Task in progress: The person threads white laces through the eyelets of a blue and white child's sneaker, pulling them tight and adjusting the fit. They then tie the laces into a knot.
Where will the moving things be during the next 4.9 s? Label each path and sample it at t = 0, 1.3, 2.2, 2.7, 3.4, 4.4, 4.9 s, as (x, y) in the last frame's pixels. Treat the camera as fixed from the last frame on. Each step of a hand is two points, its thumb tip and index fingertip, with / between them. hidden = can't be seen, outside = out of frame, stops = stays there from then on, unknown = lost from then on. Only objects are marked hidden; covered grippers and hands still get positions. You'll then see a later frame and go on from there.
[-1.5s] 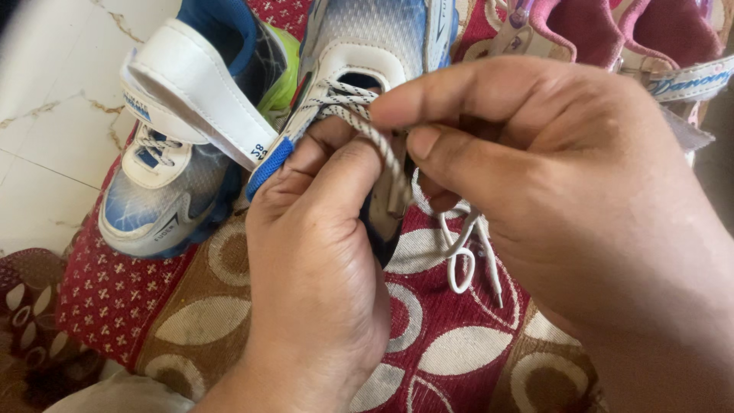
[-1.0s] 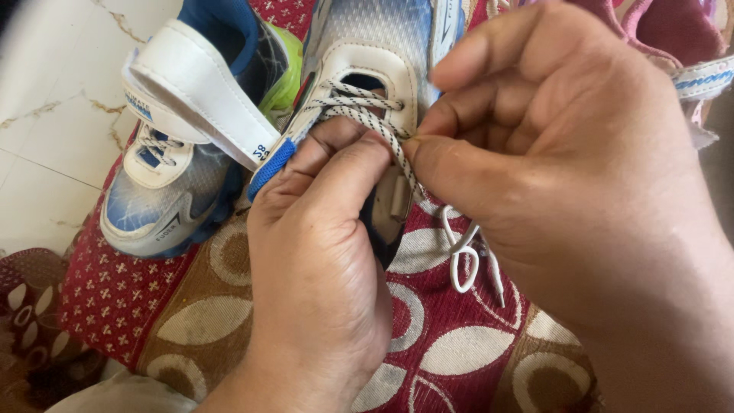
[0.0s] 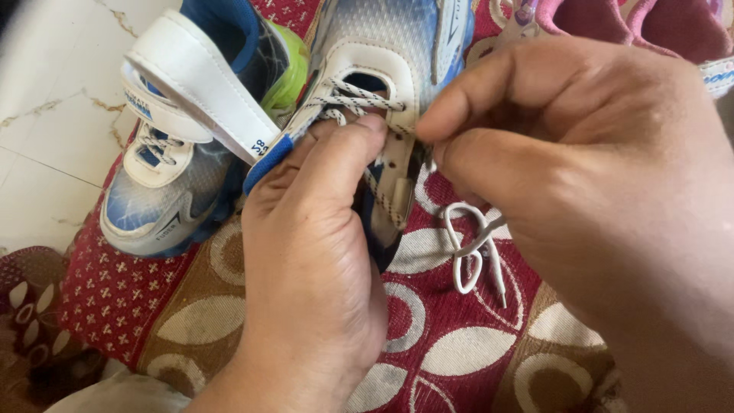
blue and white child's sneaker: (365, 99) (367, 103) (382, 109) (382, 106) (381, 105) (373, 108) (378, 114)
white shoelace with black flecks: (365, 112) (376, 126) (388, 129) stops
left hand: (365, 129)/(377, 141) (370, 146)/(376, 127) (392, 159)/(407, 155) (388, 152)/(401, 137) (371, 151)/(398, 121) (374, 165)/(392, 158) (383, 156)/(391, 153)
right hand: (457, 149)/(431, 130) (432, 139)/(474, 98) (443, 144)/(479, 111) (448, 132)/(483, 107) (435, 140)/(468, 117) (429, 144)/(472, 106) (432, 137)/(475, 106)

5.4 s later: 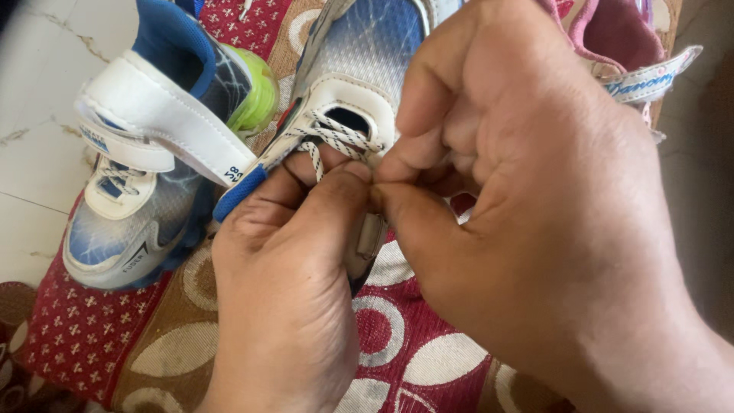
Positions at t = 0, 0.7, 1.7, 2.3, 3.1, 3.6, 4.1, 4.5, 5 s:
blue and white child's sneaker: (342, 134) (342, 138) (339, 174) (330, 176) (327, 179) (331, 180) (334, 182) (324, 178) (325, 177)
white shoelace with black flecks: (350, 151) (351, 153) (348, 172) (339, 171) (342, 169) (344, 173) stops
left hand: (354, 173)/(362, 166) (349, 170)/(361, 167) (347, 193)/(369, 201) (337, 188)/(361, 205) (349, 191)/(365, 188) (351, 200)/(370, 185) (355, 202)/(367, 206) (343, 195)/(351, 181) (331, 174)/(353, 173)
right hand: (397, 176)/(428, 109) (394, 179)/(420, 88) (378, 207)/(403, 141) (372, 196)/(401, 148) (372, 204)/(397, 165) (401, 206)/(407, 170) (391, 221)/(382, 206) (394, 206)/(386, 181) (384, 196)/(379, 185)

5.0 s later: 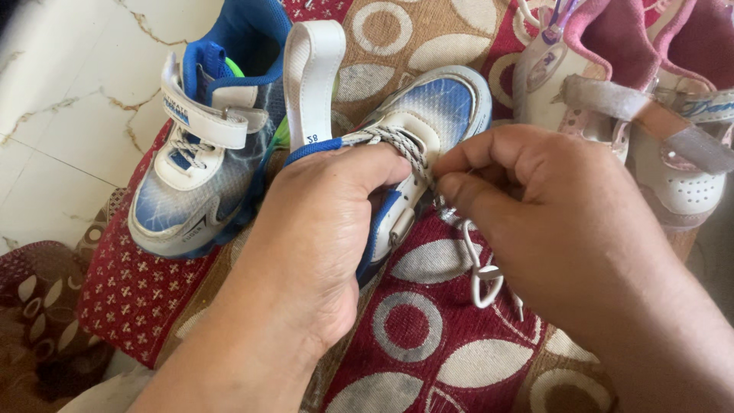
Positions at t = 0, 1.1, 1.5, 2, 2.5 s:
blue and white child's sneaker: (392, 158) (396, 144) (394, 150) (383, 153) (382, 149)
white shoelace with black flecks: (412, 155) (411, 138) (408, 137) (399, 142) (408, 154)
left hand: (401, 155)/(418, 157) (423, 166)/(424, 156) (423, 160)/(426, 160) (412, 167)/(416, 155) (436, 185)/(441, 183)
right hand: (447, 182)/(438, 172) (435, 184)/(431, 189) (425, 184)/(430, 189) (426, 189)/(424, 185) (430, 187)/(426, 178)

